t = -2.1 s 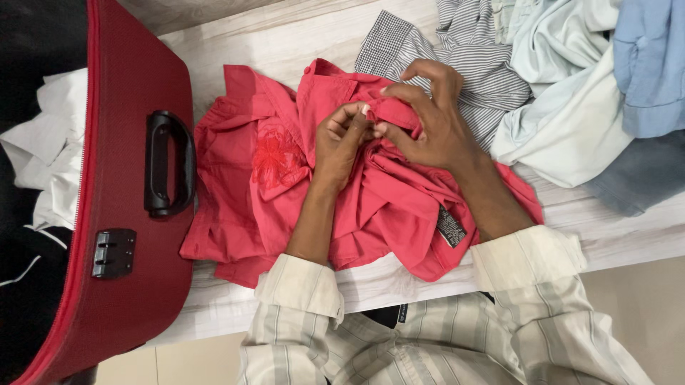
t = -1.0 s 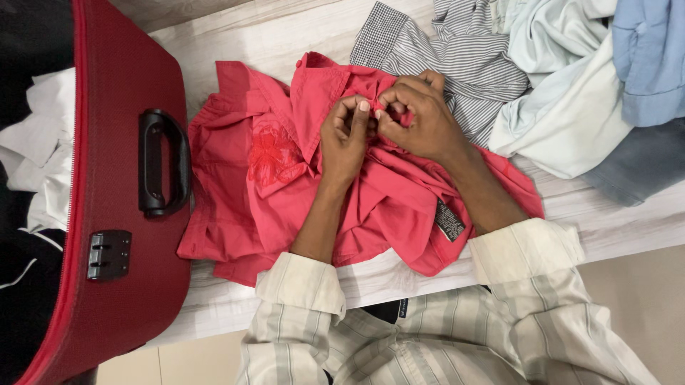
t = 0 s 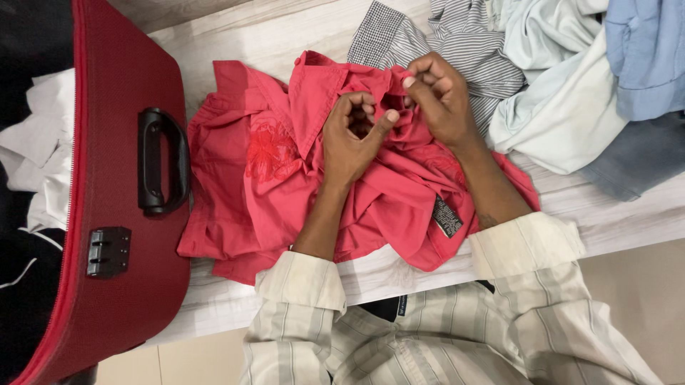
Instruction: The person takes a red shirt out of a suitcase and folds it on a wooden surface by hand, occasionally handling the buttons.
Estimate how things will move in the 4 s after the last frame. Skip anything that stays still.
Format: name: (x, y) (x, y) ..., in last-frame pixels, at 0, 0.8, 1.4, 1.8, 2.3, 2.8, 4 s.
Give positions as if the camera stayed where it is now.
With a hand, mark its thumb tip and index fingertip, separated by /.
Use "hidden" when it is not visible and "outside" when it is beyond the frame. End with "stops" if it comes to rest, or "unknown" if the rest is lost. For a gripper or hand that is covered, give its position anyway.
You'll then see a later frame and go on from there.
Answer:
left hand: (390, 114)/(372, 104) (360, 100)/(361, 93) (371, 105)/(368, 107) (361, 99)/(362, 102) (371, 105)/(368, 99) (358, 110)/(371, 99) (375, 109)/(375, 100)
right hand: (408, 82)/(409, 82) (380, 100)/(383, 89) (390, 88)/(387, 80) (374, 113)/(384, 97) (385, 94)/(389, 89) (378, 106)/(380, 99) (379, 100)/(382, 96)

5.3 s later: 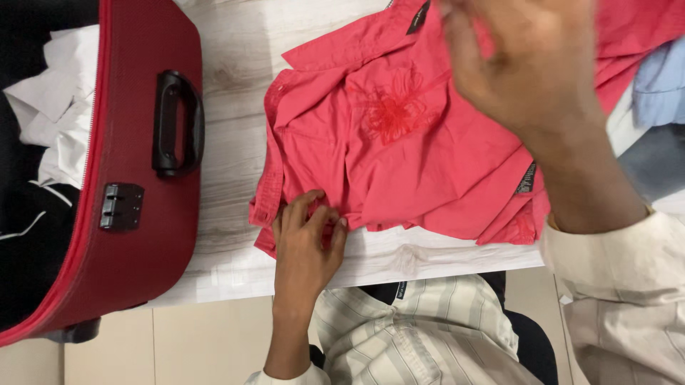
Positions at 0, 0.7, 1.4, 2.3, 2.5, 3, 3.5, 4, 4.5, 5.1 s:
red button-up shirt: (439, 144) (408, 167) (383, 166) (417, 168) (420, 168) (417, 178) (414, 173) (407, 151) (407, 141) (405, 135)
left hand: (343, 221)/(333, 216) (280, 174)/(252, 149) (133, 124)/(145, 106) (357, 147)/(354, 136) (363, 166)/(343, 114) (347, 138)/(334, 123) (366, 157)/(363, 149) (354, 93)/(339, 74) (331, 87)/(330, 82) (320, 87)/(337, 77)
right hand: (478, 24)/(469, 14) (391, 171)/(365, 108) (370, 169)/(375, 163) (382, 151)/(391, 121) (379, 144)/(383, 124) (396, 118)/(395, 101) (404, 132)/(380, 121) (366, 123)/(343, 62) (364, 99)/(359, 84) (387, 54)/(386, 54)

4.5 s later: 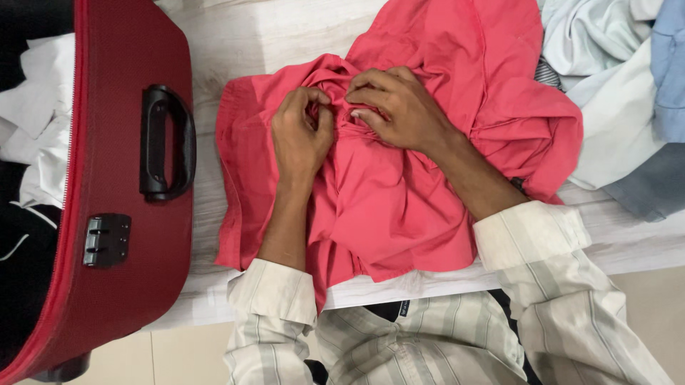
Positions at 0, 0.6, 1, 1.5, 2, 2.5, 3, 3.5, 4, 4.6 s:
red button-up shirt: (405, 160) (401, 155) stops
left hand: (321, 104)/(320, 100) (310, 105)/(328, 94) (331, 117)/(332, 84) (361, 131)/(329, 76) (361, 135)/(327, 90) (356, 124)/(344, 119) (367, 133)/(366, 113) (354, 132)/(361, 118) (360, 129)/(361, 118) (325, 129)/(329, 100)
right hand: (357, 116)/(351, 101) (380, 69)/(379, 70) (388, 63)/(380, 67) (380, 74)/(385, 55) (369, 94)/(365, 69) (372, 90)/(368, 68) (432, 70)/(411, 42) (399, 80)/(390, 64) (374, 120)/(372, 82) (432, 82)/(423, 85)

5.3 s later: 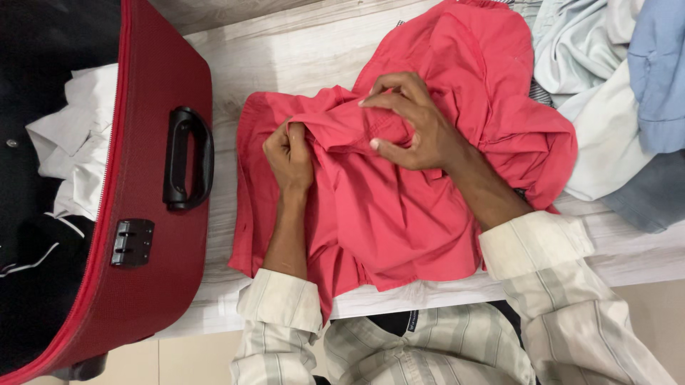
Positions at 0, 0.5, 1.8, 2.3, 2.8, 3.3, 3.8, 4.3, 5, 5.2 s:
left hand: (296, 122)/(305, 138) (307, 118)/(306, 143) (376, 147)/(375, 128) (348, 128)/(349, 120) (364, 141)/(360, 121) (359, 138)/(360, 123) (358, 130)/(354, 123) (356, 130)/(353, 122) (357, 133)/(356, 127) (357, 134)/(357, 128)
right hand: (380, 142)/(368, 104) (385, 114)/(387, 78) (408, 104)/(393, 95) (378, 131)/(360, 110) (375, 132)/(372, 121) (379, 123)/(378, 120) (373, 131)/(369, 120) stops

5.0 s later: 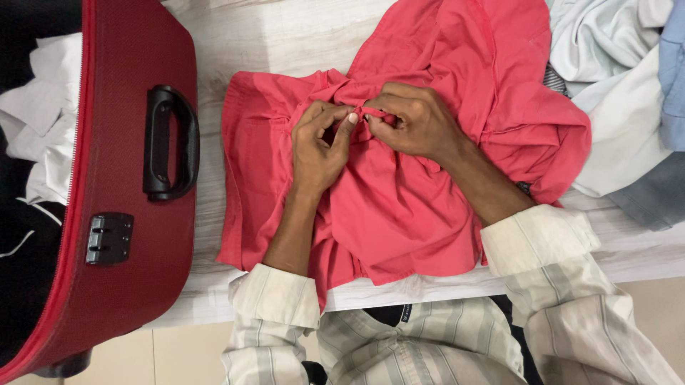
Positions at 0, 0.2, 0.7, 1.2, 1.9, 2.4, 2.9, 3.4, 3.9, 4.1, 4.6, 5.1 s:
left hand: (353, 117)/(352, 110) (354, 118)/(353, 111) (354, 118)/(357, 112) (360, 120)/(361, 116) (364, 123)/(351, 106) (359, 118)/(346, 116) (357, 115)/(345, 101) (354, 111)/(347, 98) (351, 113)/(348, 103) (353, 113)/(350, 105) (358, 118)/(357, 111) (323, 110)/(327, 104)
right hand: (375, 119)/(368, 106) (375, 117)/(370, 107) (374, 110)/(374, 107) (372, 108)/(367, 112) (387, 75)/(380, 83) (371, 115)/(371, 90) (372, 113)/(369, 102) (366, 113)/(366, 97) (374, 110)/(374, 103) (375, 111)/(374, 102) (374, 114)/(376, 104) (418, 49)/(411, 50)

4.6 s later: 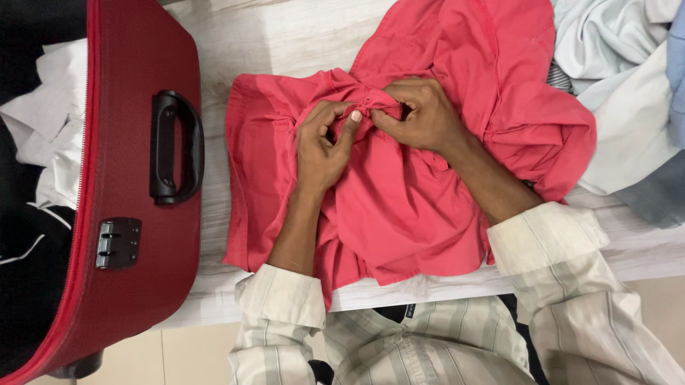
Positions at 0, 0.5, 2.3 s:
left hand: (359, 117)/(358, 110) (325, 110)/(328, 103) (339, 202)/(337, 187)
right hand: (376, 113)/(377, 103) (418, 46)/(411, 48) unknown

